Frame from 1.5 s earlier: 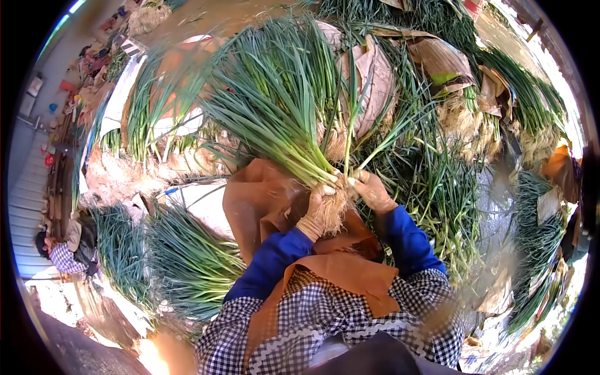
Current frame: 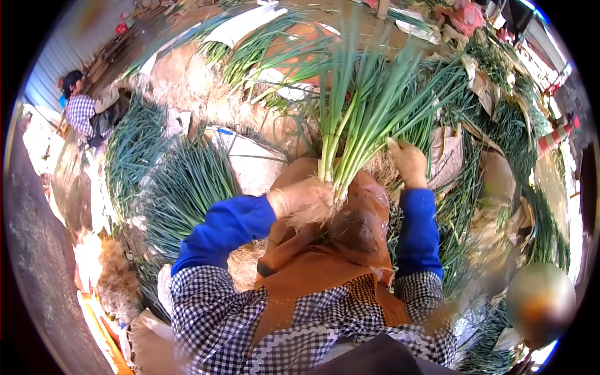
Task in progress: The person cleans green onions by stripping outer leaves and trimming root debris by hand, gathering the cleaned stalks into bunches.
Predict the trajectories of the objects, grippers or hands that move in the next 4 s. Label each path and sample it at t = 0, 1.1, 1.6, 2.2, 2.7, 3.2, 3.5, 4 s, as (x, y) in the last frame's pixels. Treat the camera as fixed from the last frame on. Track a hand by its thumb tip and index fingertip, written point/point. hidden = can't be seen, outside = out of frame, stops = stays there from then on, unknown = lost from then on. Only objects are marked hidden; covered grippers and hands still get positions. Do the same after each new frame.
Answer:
large bunch of green onions: (351, 141) (338, 150) (339, 155) (340, 154) (341, 158) (344, 155) (337, 159) (364, 116)
left hand: (333, 198)/(339, 197) (335, 210)/(335, 215) (330, 222)/(328, 221) (334, 213)/(339, 214) (337, 223)/(343, 217) (337, 219)/(341, 220) (329, 221)/(342, 207) (291, 120)/(323, 111)
right hand: (396, 138)/(398, 146) (446, 187)/(447, 185) (349, 119)/(352, 117) (333, 196)/(335, 192) (386, 202)/(386, 203) (324, 213)/(334, 222) (420, 238)/(421, 244) (370, 162)/(365, 140)

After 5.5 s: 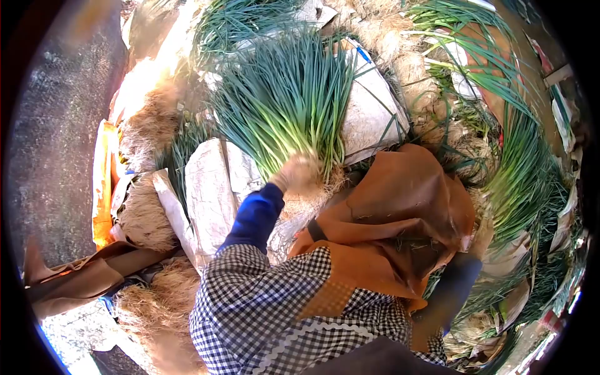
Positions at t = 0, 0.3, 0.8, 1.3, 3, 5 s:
left hand: (307, 149)/(316, 141) (307, 169)/(315, 164) (305, 119)/(309, 113) (286, 70)/(286, 73) (452, 266)/(452, 267) (458, 248)/(455, 261)
right hand: (486, 213)/(481, 209) (481, 184)/(477, 182) (482, 204)/(482, 200) (496, 243)/(491, 244) (421, 310)/(422, 316) (411, 302)/(414, 301)

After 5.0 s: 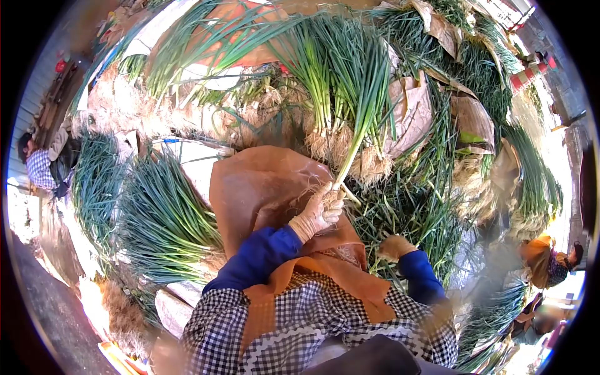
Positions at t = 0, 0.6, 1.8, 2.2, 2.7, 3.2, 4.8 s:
small bunch of green onions: (361, 129) (355, 129) (343, 126) (343, 132) (340, 132) (301, 109) (340, 143)
left hand: (331, 183)/(341, 194) (331, 183)/(327, 196) (342, 196)/(349, 195) (339, 202)/(348, 203) (332, 190)/(346, 187) (302, 163)/(314, 157) (352, 200)/(349, 194)
right hand: (373, 247)/(375, 243) (367, 249)/(373, 246) (357, 179)/(359, 185) (349, 151)/(347, 152) (392, 230)/(399, 229) (375, 191)/(383, 191) (390, 253)/(396, 252)

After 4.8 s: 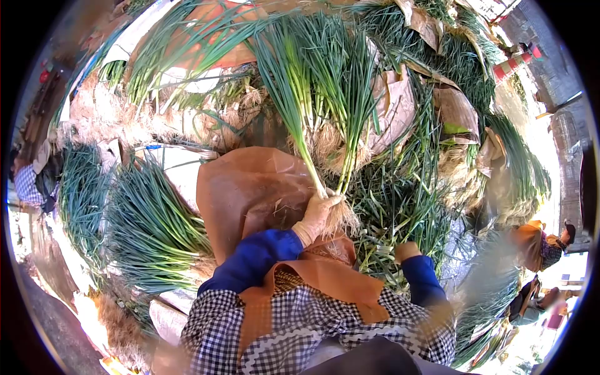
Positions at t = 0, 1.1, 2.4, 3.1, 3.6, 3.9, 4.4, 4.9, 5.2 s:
small bunch of green onions: (323, 141) (325, 146) (314, 144) (313, 142) (311, 141) (311, 138) (319, 136) (320, 140) (312, 137)
left hand: (338, 197)/(335, 192) (338, 198)/(344, 195) (330, 192)/(328, 189) (323, 188)/(325, 187) (321, 183)/(325, 185) (323, 183)/(325, 184) (331, 191)/(327, 186) (330, 189)/(332, 184) (324, 187)/(334, 185)
right hand: (380, 247)/(386, 246) (363, 173)/(355, 173) (338, 165)/(342, 169) (342, 143)/(352, 133) (358, 230)/(359, 239) (394, 243)/(397, 242) (340, 159)/(346, 166) (366, 200)/(363, 199) (340, 165)/(334, 167)

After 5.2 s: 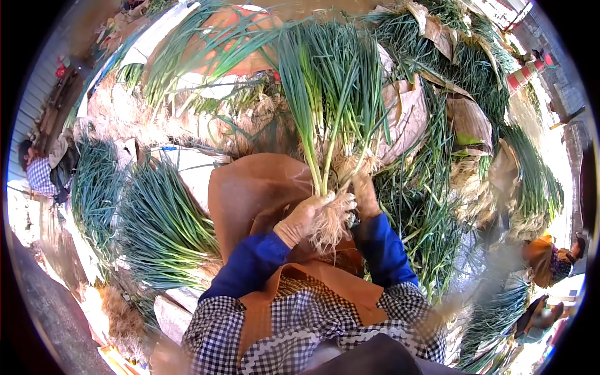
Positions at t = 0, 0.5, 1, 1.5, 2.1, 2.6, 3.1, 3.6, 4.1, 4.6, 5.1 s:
small bunch of green onions: (321, 145) (318, 132) (256, 102) (296, 136) (306, 142) (305, 146) (309, 146) (305, 145) (298, 141) (305, 144) (309, 145)
left hand: (331, 195)/(341, 193) (333, 178)/(341, 175) (284, 145)/(291, 138) (341, 189)/(345, 185) (336, 187)/(339, 185) (333, 196)/(336, 195) (328, 190)/(336, 190) (326, 192)/(333, 191) (331, 192)/(336, 190) (335, 193)/(339, 185) (331, 192)/(336, 191)
right hand: (349, 175)/(343, 176) (364, 137)/(371, 137) (378, 222)/(383, 224) (348, 152)/(345, 157) (397, 265)/(401, 262) (336, 158)/(341, 160) (388, 236)/(394, 236) (344, 221)/(349, 230) (328, 147)/(322, 139) (325, 143)/(325, 141) (359, 200)/(359, 208)

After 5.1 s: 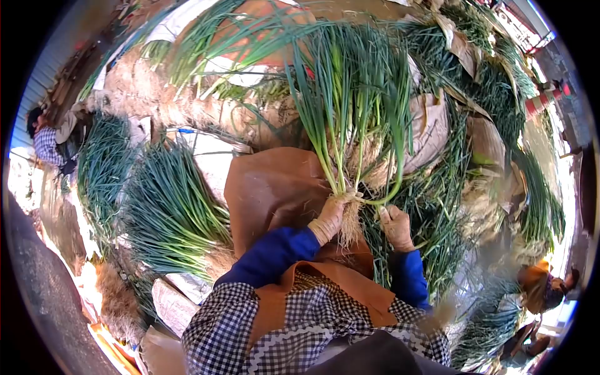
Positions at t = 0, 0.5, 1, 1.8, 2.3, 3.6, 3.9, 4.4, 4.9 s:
small bunch of green onions: (337, 145) (332, 142) (326, 137) (277, 119) (319, 148) (322, 151) (325, 133) (318, 143) (320, 141)
left hand: (353, 194)/(358, 194) (350, 198)/(354, 189) (343, 186)/(350, 186) (310, 166)/(312, 161) (355, 206)/(360, 205) (348, 196)/(358, 195) (353, 186)/(358, 182) (346, 191)/(350, 184) (346, 182)/(355, 183)
right hand: (380, 205)/(378, 213) (348, 176)/(347, 177) (399, 250)/(400, 253) (385, 127)/(384, 128) (360, 186)/(360, 190) (410, 245)/(414, 248) (393, 156)/(390, 158) (360, 236)/(363, 233) (376, 246)/(371, 242)

